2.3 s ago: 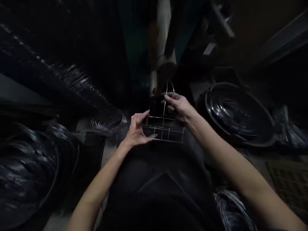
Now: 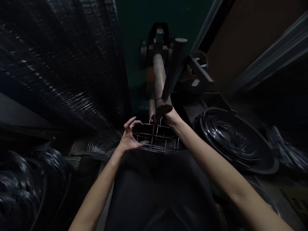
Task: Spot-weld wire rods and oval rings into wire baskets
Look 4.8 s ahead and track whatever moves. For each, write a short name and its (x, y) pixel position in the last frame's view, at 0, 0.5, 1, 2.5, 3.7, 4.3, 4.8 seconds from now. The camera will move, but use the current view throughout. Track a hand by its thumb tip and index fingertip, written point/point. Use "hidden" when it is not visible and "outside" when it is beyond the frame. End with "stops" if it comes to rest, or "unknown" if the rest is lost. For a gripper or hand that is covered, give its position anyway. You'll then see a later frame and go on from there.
round wire basket: (156, 139) (154, 136) (153, 135) (165, 193) (170, 156) (163, 140) (161, 137)
pair of curved handle wires: (156, 128) hidden hidden (162, 146) (170, 125) (162, 126) (159, 127)
left hand: (149, 142)/(135, 118) (148, 140)/(133, 115) (145, 141)/(136, 116) (174, 154)/(174, 154) (160, 162)/(149, 141) (157, 145)/(144, 122) (156, 142)/(143, 118)

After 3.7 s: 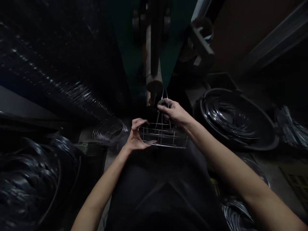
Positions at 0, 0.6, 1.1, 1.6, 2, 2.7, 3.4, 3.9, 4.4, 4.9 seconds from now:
round wire basket: (164, 135) (158, 121) (156, 119) (156, 119) (152, 119) (151, 117) (170, 125) (158, 159) (141, 183) (141, 182)
pair of curved handle wires: (164, 106) (157, 108) (155, 109) (156, 102) (150, 108) (148, 103) (166, 124) (158, 125) (141, 139) (137, 133)
left hand: (156, 142)/(144, 122) (153, 127)/(139, 105) (152, 124)/(138, 101) (149, 124)/(134, 102) (144, 122)/(128, 101) (142, 121)/(128, 98) (158, 134)/(161, 135) (145, 111)/(136, 121) (140, 97)/(136, 110) (141, 103)/(144, 110)
right hand: (155, 106)/(159, 105) (149, 91)/(158, 92) (148, 91)/(157, 91) (153, 87)/(159, 88) (149, 86)/(154, 88) (148, 85)/(152, 87) (147, 143)/(143, 140) (192, 153)/(182, 145) (122, 141)/(132, 144) (126, 124)/(132, 130)

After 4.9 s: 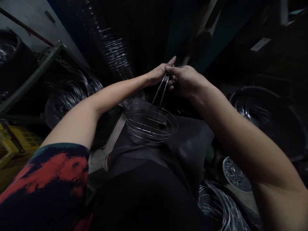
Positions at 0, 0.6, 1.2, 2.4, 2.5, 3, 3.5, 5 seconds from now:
round wire basket: (151, 122) (158, 120) (160, 120) (128, 99) (129, 98) (140, 102) (145, 113) (161, 140)
pair of curved handle wires: (164, 85) (185, 93) (176, 79) (157, 32) (164, 35) (154, 48) (157, 67) (187, 78)
left hand: (178, 59)/(176, 71) (138, 77)/(140, 79) (135, 101)/(139, 102) (163, 122)/(161, 110) (171, 123)/(163, 106) (183, 128)/(165, 106) (186, 136)/(171, 112) (161, 75)/(166, 78)
right hand: (163, 65)/(166, 71) (180, 78)/(185, 83) (178, 60)/(183, 62) (145, 3)/outside (148, 0)/(143, 0) (149, 27)/(147, 26) (154, 52)/(150, 52) (199, 86)/(195, 83)

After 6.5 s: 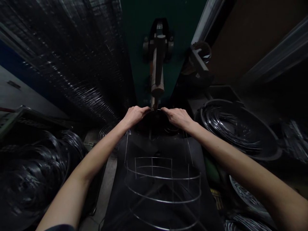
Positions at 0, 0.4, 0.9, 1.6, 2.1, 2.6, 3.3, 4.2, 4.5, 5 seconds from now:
round wire basket: (161, 189) (161, 194) (158, 185) (160, 186) (167, 164) (139, 144) (144, 133) (138, 130) stops
pair of curved handle wires: (155, 109) (155, 109) (154, 109) (159, 110) (168, 102) (170, 108) (170, 120) (160, 114) (159, 114) (156, 114)
short wire rod: hidden hidden hidden hidden hidden hidden (216, 153) (160, 115) (158, 114) (157, 113)
left hand: (149, 111)/(149, 109) (150, 111)/(149, 110) (146, 111)/(146, 112) (149, 111)/(148, 113) (125, 138)/(131, 139) (124, 135)/(128, 143) (131, 123)/(131, 127) (127, 113)/(124, 121) (126, 112)/(124, 118) (125, 110)/(123, 116)
right hand: (167, 113)/(161, 110) (166, 114)/(161, 111) (163, 112)/(161, 111) (170, 112)/(168, 116) (192, 117)/(186, 119) (243, 168)/(239, 166) (217, 152)/(216, 151) (160, 117)/(162, 119) (158, 116)/(161, 117) (156, 113)/(159, 114)

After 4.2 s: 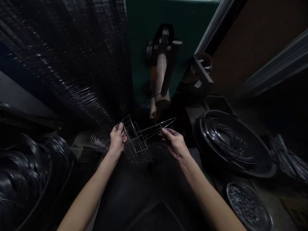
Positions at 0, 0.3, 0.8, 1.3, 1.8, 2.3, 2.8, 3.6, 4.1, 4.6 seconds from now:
round wire basket: (136, 140) (135, 139) (133, 140) (131, 137) (129, 137) (142, 154) (132, 152) (138, 144) (133, 144) (130, 141)
pair of curved handle wires: (161, 124) (160, 124) (157, 124) (155, 120) (151, 122) (155, 125) (156, 122) (165, 130) (161, 127) (157, 125)
short wire rod: (161, 126) (159, 124) (158, 123) (156, 117) (155, 118) hidden hidden hidden hidden hidden
short wire rod: hidden hidden hidden hidden hidden hidden hidden (214, 170) (162, 130) (158, 125)
left hand: (124, 121)/(120, 128) (124, 119)/(121, 125) (123, 116)/(119, 123) (118, 117)/(117, 120) (117, 119)/(114, 123) (131, 162)/(137, 158) (126, 145)/(128, 147) (134, 148)/(129, 138) (126, 144)/(124, 136) (125, 139)/(123, 133)
right hand: (162, 128)/(163, 130) (159, 127)/(161, 128) (157, 122)/(160, 124) (162, 127)/(165, 129) (153, 143)/(154, 145) (152, 152)/(151, 153) (182, 172)/(177, 165) (217, 175)/(216, 175) (160, 131)/(163, 133) (158, 127)/(161, 128)

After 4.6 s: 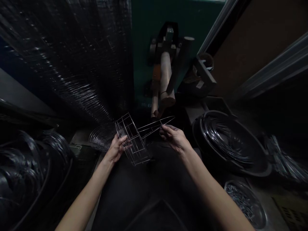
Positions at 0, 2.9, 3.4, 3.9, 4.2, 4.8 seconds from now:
round wire basket: (103, 136) (101, 144) (121, 153) (146, 163) (165, 171) (164, 174)
pair of curved handle wires: hidden hidden hidden (225, 135) (249, 119) (242, 114)
left hand: (127, 137)/(124, 131) (101, 159)/(99, 157) unknown
right hand: (161, 125)/(164, 126) (184, 161)/(185, 153) (220, 147)/(220, 142) (224, 135)/(224, 134) (246, 123)/(243, 122) (239, 113)/(237, 113)

